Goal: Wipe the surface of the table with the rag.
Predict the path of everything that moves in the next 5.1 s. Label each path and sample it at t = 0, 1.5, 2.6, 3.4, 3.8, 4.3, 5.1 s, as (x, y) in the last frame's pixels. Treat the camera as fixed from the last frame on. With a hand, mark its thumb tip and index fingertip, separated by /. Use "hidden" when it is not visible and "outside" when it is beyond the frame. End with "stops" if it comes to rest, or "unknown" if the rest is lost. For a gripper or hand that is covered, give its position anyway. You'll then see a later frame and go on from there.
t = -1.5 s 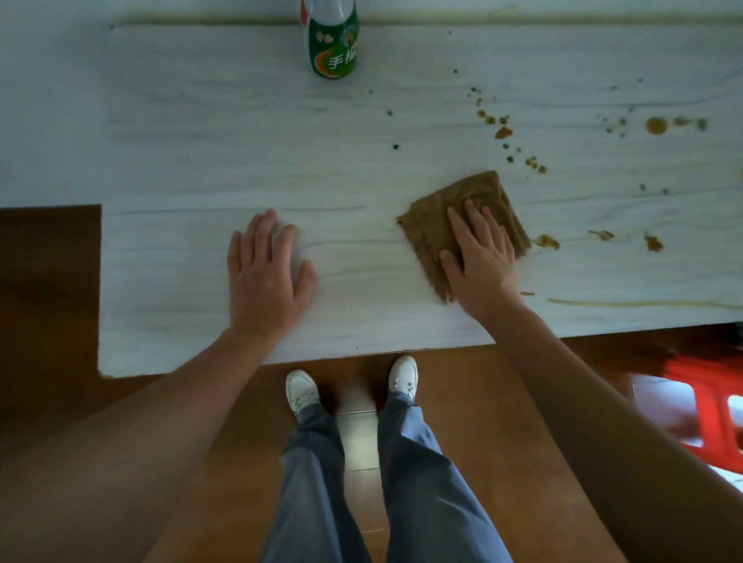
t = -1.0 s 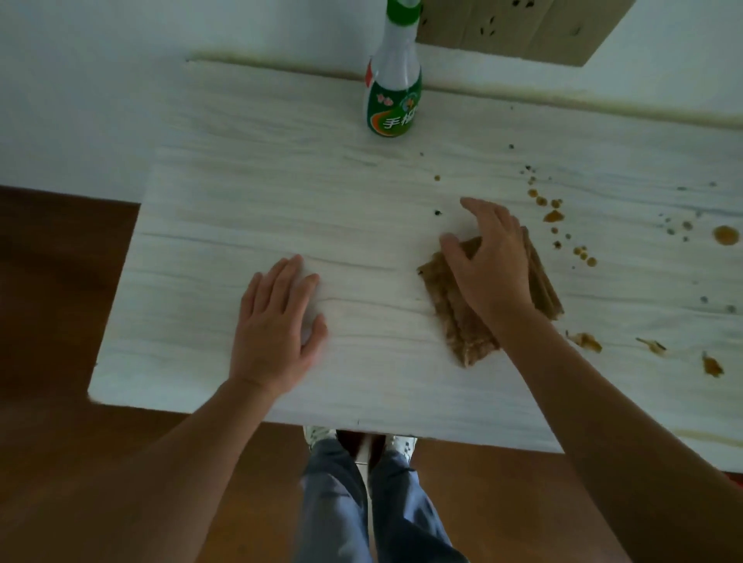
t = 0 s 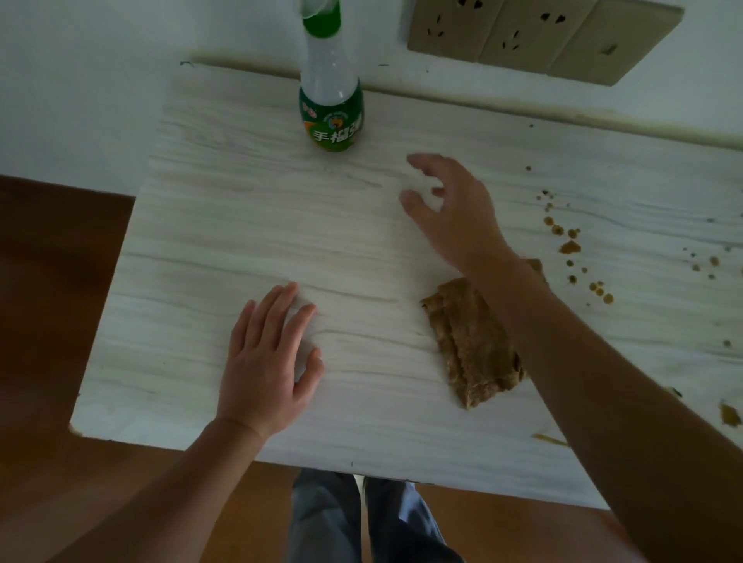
brown rag: (485, 332) (490, 209) (434, 195) (500, 280) (484, 345) (630, 430) (557, 206)
left hand: (312, 345)/(305, 306) (311, 346)/(304, 304) (312, 345)/(305, 304) (314, 348)/(305, 305) (314, 353)/(304, 311) (483, 368)/(471, 322) (473, 358)/(462, 311)
right hand: (406, 192)/(414, 159) (465, 230)/(481, 192) (402, 221)/(419, 183) (473, 300)/(496, 256) (462, 379)/(475, 333) (621, 466)/(632, 421) (544, 227)/(548, 187)

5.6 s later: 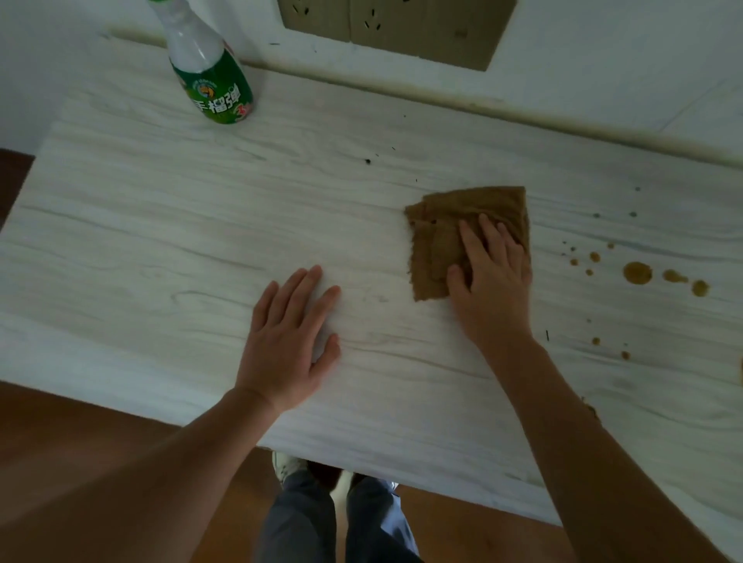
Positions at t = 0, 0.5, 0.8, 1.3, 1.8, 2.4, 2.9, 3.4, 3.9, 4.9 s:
brown rag: (469, 240) (421, 142) (442, 199) (389, 154) (466, 166) (414, 148) (374, 144) (411, 145) (389, 181) (419, 338)
right hand: (456, 266)/(468, 224) (406, 167)/(404, 130) (432, 229)/(431, 190) (390, 185)/(369, 151) (465, 191)/(457, 151) (419, 164)/(410, 130) (373, 177)/(350, 152) (398, 152)/(392, 121) (388, 210)/(364, 186) (395, 347)/(406, 311)

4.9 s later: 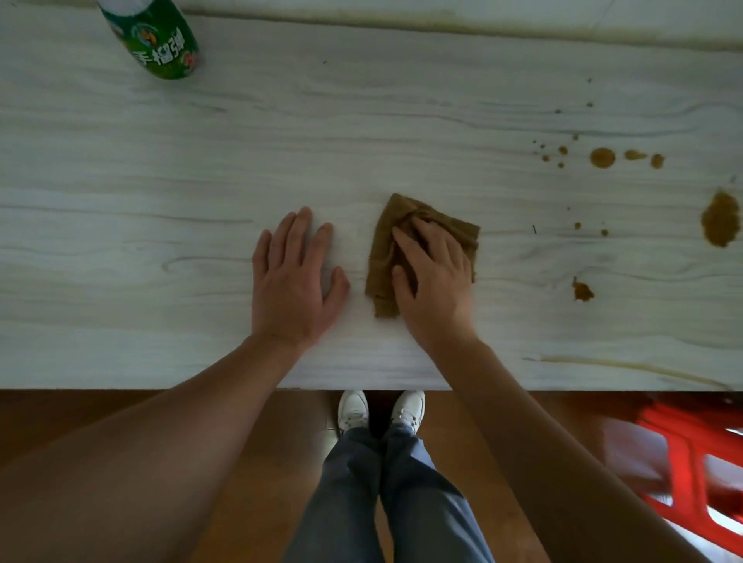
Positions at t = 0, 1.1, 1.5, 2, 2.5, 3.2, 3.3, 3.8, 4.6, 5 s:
brown rag: (419, 254) (479, 326) (637, 325) (565, 293) (556, 203) (586, 136) (565, 148) (606, 91) (534, 66) (464, 128)
left hand: (336, 267)/(321, 224) (339, 270)/(322, 229) (457, 278)/(440, 236) (470, 272)/(454, 230) (466, 271)/(453, 227) (466, 271)/(450, 230) (467, 270)/(450, 230) (466, 272)/(450, 229) stops
right hand: (399, 267)/(402, 233) (467, 342)/(461, 301) (624, 336)/(626, 296) (551, 308)/(547, 268) (539, 219)/(539, 181) (568, 152)/(576, 116) (545, 169)/(548, 130) (590, 104)/(600, 71) (518, 81)/(517, 45) (461, 148)/(443, 116)

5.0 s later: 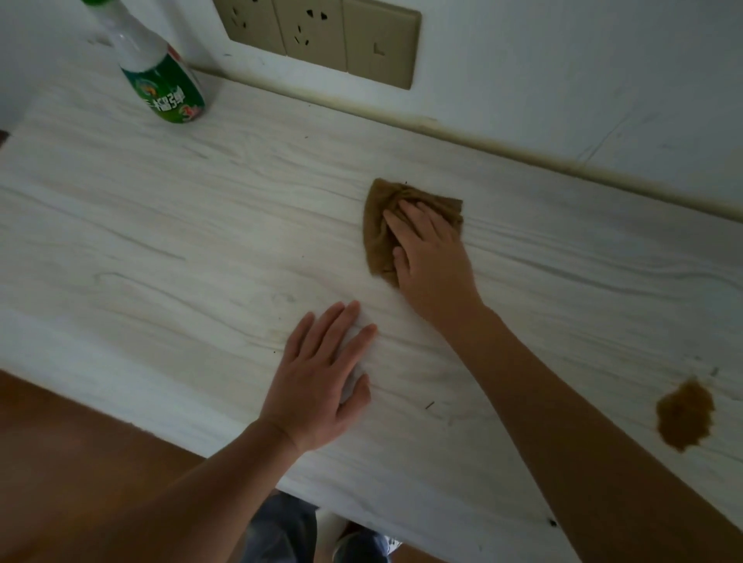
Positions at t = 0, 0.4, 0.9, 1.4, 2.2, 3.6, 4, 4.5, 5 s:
brown rag: (410, 229) (519, 314) (470, 187) (415, 205) (440, 471) (301, 311) (314, 451) (467, 524) (521, 537)
left hand: (363, 374)/(367, 325) (361, 373)/(366, 324) (363, 372)/(366, 324) (363, 372)/(366, 323) (362, 375)/(366, 327) (203, 353)/(208, 311) (196, 355)/(205, 314) (247, 379)/(246, 336) (414, 418)/(418, 373)
right hand: (400, 247)/(394, 212) (501, 334)/(513, 292) (453, 199)/(460, 164) (425, 223)/(396, 202) (420, 489)/(427, 438) (278, 329)/(287, 289) (297, 473)/(305, 424) (448, 541)/(464, 490) (511, 556)/(515, 502)

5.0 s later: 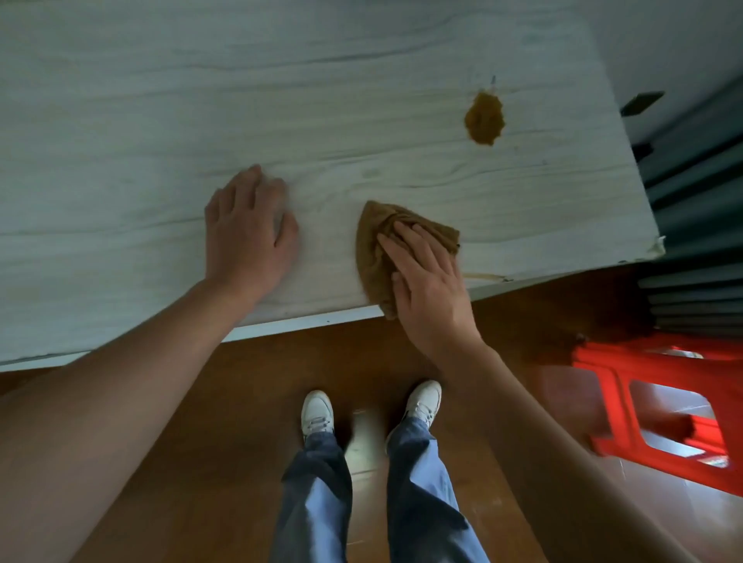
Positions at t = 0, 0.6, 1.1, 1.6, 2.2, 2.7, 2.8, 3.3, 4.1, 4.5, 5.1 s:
brown rag: (403, 254) (398, 246) (484, 115) (495, 141) (416, 127) (381, 119) (378, 137) (379, 67) (375, 119) (377, 2) (427, 50)
right hand: (401, 270)/(390, 235) (390, 273)/(375, 229) (472, 129)/(472, 93) (488, 159)/(482, 123) (423, 150)/(405, 119) (389, 144)/(366, 117) (393, 158)/(365, 134) (372, 98)/(360, 62) (384, 147)/(359, 119) (364, 21)/outside (424, 75)/(417, 40)

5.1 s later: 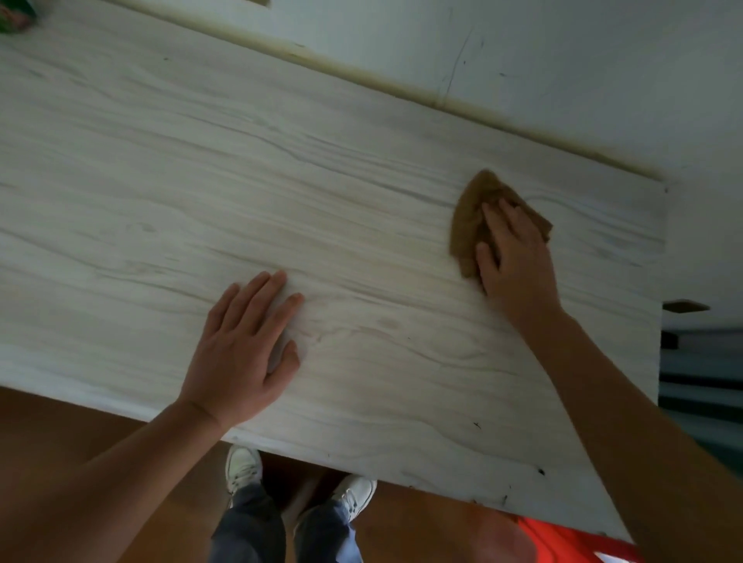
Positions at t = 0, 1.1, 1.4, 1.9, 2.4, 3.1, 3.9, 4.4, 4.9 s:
brown rag: (496, 224) (436, 360) (575, 345) (523, 442) (551, 447) (272, 406) (131, 365) (256, 329) (170, 349)
left hand: (291, 341)/(292, 294) (291, 341)/(291, 292) (285, 340)/(290, 292) (289, 342)/(292, 296) (288, 348)/(292, 301) (170, 335)/(187, 288) (42, 308)/(60, 256) stops
right hand: (483, 245)/(491, 208) (416, 393)/(420, 344) (555, 362)/(572, 324) (488, 458)/(520, 420) (527, 461)/(557, 425) (239, 430)/(265, 381) (107, 396)/(123, 344) (229, 349)/(257, 309) (153, 376)/(163, 331)

